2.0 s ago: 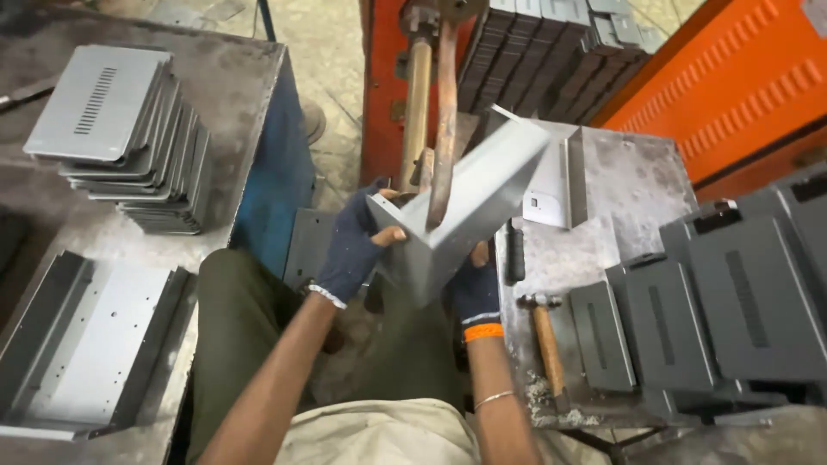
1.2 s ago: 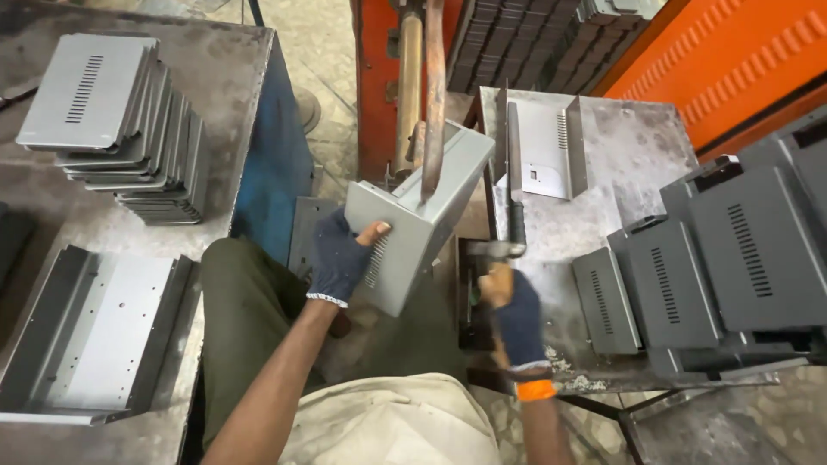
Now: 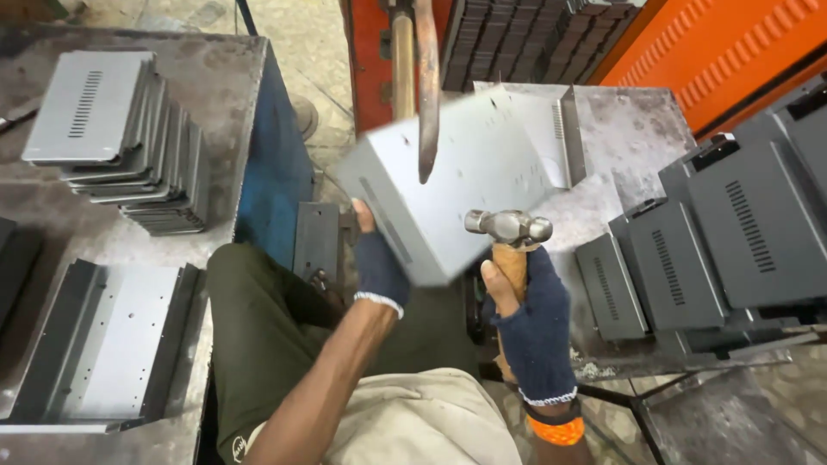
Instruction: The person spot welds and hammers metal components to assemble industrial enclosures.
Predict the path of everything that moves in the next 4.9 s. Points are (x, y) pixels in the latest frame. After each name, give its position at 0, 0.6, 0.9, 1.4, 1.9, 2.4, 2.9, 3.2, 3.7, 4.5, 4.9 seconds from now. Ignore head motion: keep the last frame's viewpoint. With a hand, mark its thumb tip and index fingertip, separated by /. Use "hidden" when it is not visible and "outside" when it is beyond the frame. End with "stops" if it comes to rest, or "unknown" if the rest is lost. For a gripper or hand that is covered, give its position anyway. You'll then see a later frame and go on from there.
grey metal enclosure with vented ends: (442, 187) (424, 170) (423, 175) (412, 187) (443, 224) (501, 159) (504, 154) (506, 156) (502, 139) (509, 177) (413, 279)
ball-peen hammer with wooden handle: (509, 274) (511, 272) (496, 294) (547, 299) (547, 294) (548, 286) stops
left hand: (354, 209)/(393, 202) (348, 209)/(378, 200) (347, 212)/(381, 200) (364, 206)/(377, 226) (399, 170)/(385, 146) (422, 197)/(407, 143) (421, 196)/(409, 146) (420, 201)/(410, 152) (421, 180)/(402, 128) (348, 173)/(403, 164) (323, 256)/(355, 245)
right hand: (486, 267)/(500, 245) (490, 272)/(505, 251) (474, 286)/(495, 261) (534, 297)/(548, 273) (458, 162)/(463, 159) (454, 131)/(473, 155) (456, 131)/(473, 154) (453, 136)/(472, 160) (451, 119)/(468, 137) (455, 168)/(470, 181) (485, 225)/(479, 252)

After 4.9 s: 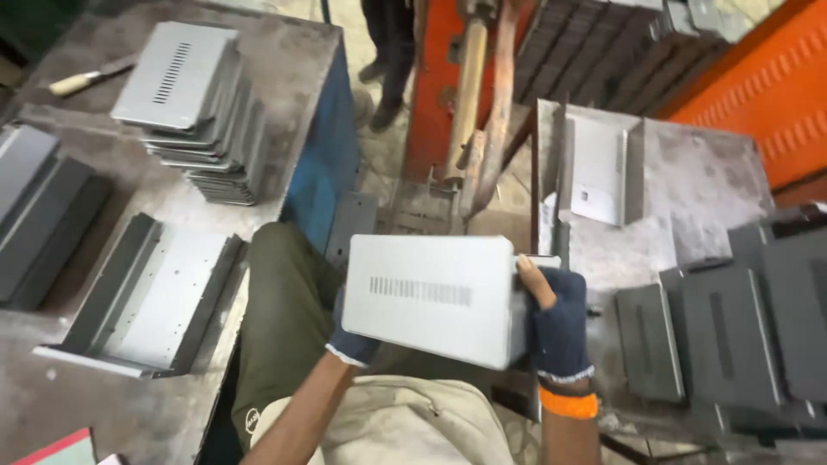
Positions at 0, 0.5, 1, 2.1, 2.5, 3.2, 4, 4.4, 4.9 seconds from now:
grey metal enclosure with vented ends: (439, 297) (476, 279) (380, 148) (392, 139) (395, 129) (399, 128) (395, 142) (365, 256) (443, 308)
ball-peen hammer with wooden handle: (588, 323) (588, 323) (588, 323) (588, 323) (588, 323) (588, 323) (588, 323) (575, 349) (598, 395)
left hand: (354, 257)/(386, 252) (407, 225)/(410, 255) (444, 157)/(422, 159) (448, 146)/(432, 146) (455, 143)/(435, 149) (467, 140)/(442, 137) (456, 156)/(432, 157) (427, 241)/(403, 251) (521, 328)/(480, 311)
right hand: (524, 258)/(512, 284) (566, 262)/(550, 271) (468, 224)/(494, 173) (463, 218)/(492, 179) (462, 218)/(489, 178) (491, 197)/(503, 167) (489, 214)/(501, 181) (550, 320)/(580, 309) (598, 368)/(582, 361)

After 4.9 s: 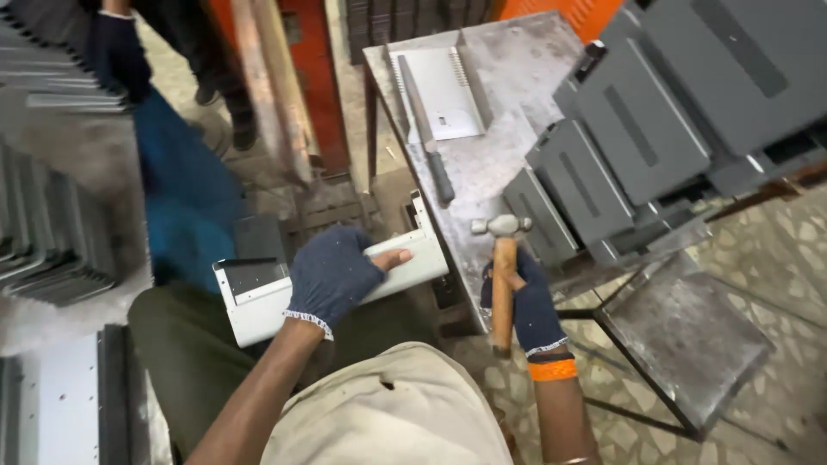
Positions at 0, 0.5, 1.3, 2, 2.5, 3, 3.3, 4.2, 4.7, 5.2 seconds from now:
grey metal enclosure with vented ends: (333, 274) (383, 236) (403, 225) (408, 220) (393, 247) (561, 266) outside outside outside hidden
ball-peen hammer with wooden handle: (504, 278) (578, 290) (590, 298) (558, 239) (524, 243) hidden hidden (525, 222) stops
stack of grey vented enclosures: (646, 142) (646, 142) (646, 142) (646, 142) (646, 142) (646, 142) (646, 142) (646, 142) (644, 121) (642, 73)
left hand: (409, 255)/(373, 259) (481, 237)/(442, 233) (505, 225)/(464, 218) (505, 215)/(461, 214) (498, 235)/(459, 227) (688, 410)/(683, 344) outside (540, 171)/(522, 144) (556, 232)/(542, 186) (528, 186)/(546, 145)
right hand: (505, 255)/(493, 256) (559, 268)/(551, 260) (580, 271)/(570, 268) (542, 239)/(547, 227) (529, 231)/(531, 215) outside/(788, 268) unknown

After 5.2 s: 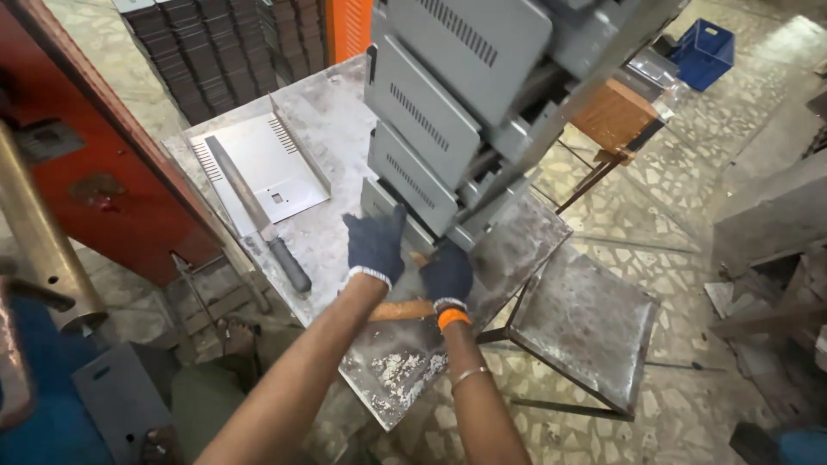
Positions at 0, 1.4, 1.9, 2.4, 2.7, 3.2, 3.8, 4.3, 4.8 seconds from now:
ball-peen hammer with wooden handle: (394, 311) (379, 330) (366, 376) (239, 413) stops
stack of grey vented enclosures: (465, 110) (453, 33) (337, 154) stops
left hand: (394, 251)/(397, 205) (378, 317)/(356, 275) (310, 350)/(289, 303) outside outside outside outside outside outside
right hand: (411, 257)/(439, 247) (379, 223)/(403, 200) (349, 350)/(364, 323) (250, 362)/(253, 333) outside outside outside outside (88, 457)/(135, 347)

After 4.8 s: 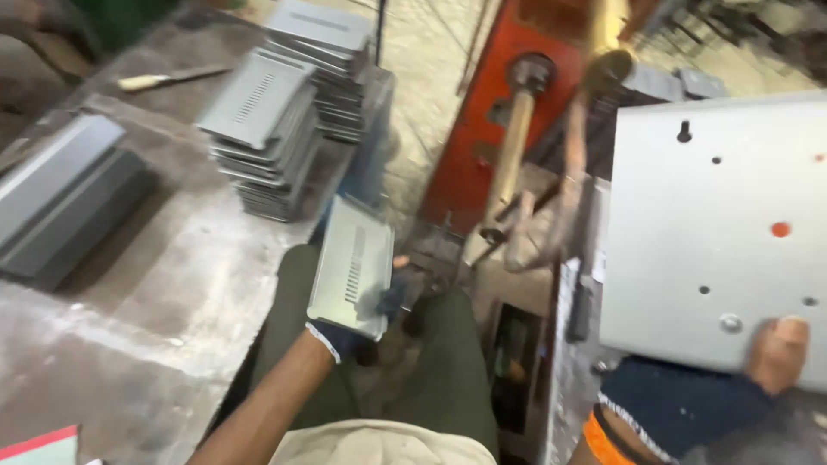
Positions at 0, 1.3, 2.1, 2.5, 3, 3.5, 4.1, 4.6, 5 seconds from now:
bent metal chassis with holes: (730, 232) (585, 276) (627, 250) (625, 238) (616, 230) (614, 228) (602, 225) (609, 221) (614, 229)
grey vented end panel: (353, 267) (476, 281) (520, 252) (519, 230) (514, 230) (512, 226) (508, 224) (507, 219) (500, 240)
left hand: (369, 262)/(399, 259) (459, 253)/(480, 277) (507, 309)/(480, 238) (510, 302)/(483, 221) (511, 299)/(484, 211) (512, 298)/(483, 209) (511, 299)/(480, 209) (510, 302)/(486, 207) (481, 277)/(483, 226)
right hand: (629, 352)/(645, 315) (548, 328)/(547, 315) (565, 273)/(570, 263) (569, 268)/(569, 260) (572, 266)/(574, 254) (576, 268)/(575, 256) (572, 269)/(561, 253) (570, 275)/(564, 258) (573, 281)/(585, 263)

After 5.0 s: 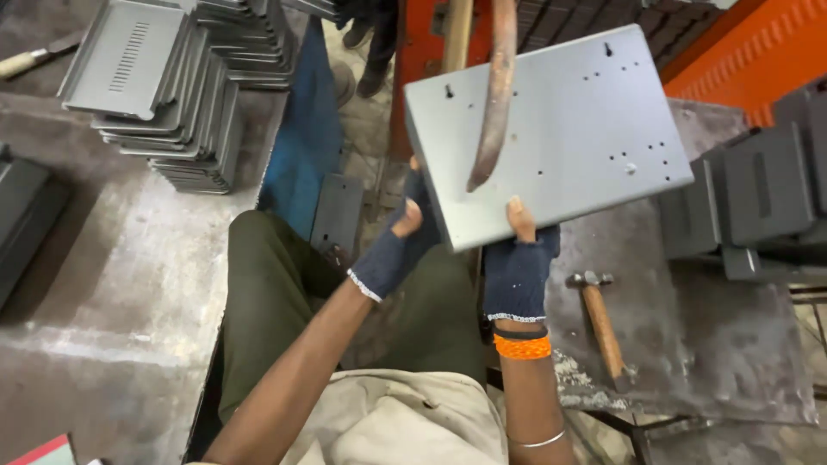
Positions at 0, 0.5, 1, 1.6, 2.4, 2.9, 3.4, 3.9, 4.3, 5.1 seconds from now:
ball-peen hammer with wooden handle: (600, 323) (600, 323) hidden hidden hidden hidden (596, 320) (468, 328) (460, 297) (484, 293)
bent metal chassis with holes: (545, 136) (532, 165) (538, 146) (546, 146) (551, 133) (494, 144) (463, 163) (475, 175) (480, 169) (460, 150)
grey vented end panel: (424, 174) (475, 257) (489, 243) (488, 244) (501, 235) (493, 259) (501, 248) (500, 257) (508, 254) (524, 238)
left hand: (421, 218)/(423, 157) (412, 187)/(432, 157) (425, 181)/(442, 165) (419, 179)/(440, 160) (432, 177)/(445, 165) (423, 181)/(429, 160) (424, 196)/(404, 180) (423, 196)/(419, 184) (425, 196)/(427, 190) (423, 194)/(412, 174)
right hand: (519, 203)/(533, 179) (576, 220)/(555, 197) (581, 200)/(564, 193) (593, 202)/(581, 192) (592, 194)/(576, 182) (578, 165)/(552, 160) (587, 312)/(609, 308) (459, 336)/(481, 305) (447, 313)/(464, 282) (466, 309)/(481, 276)

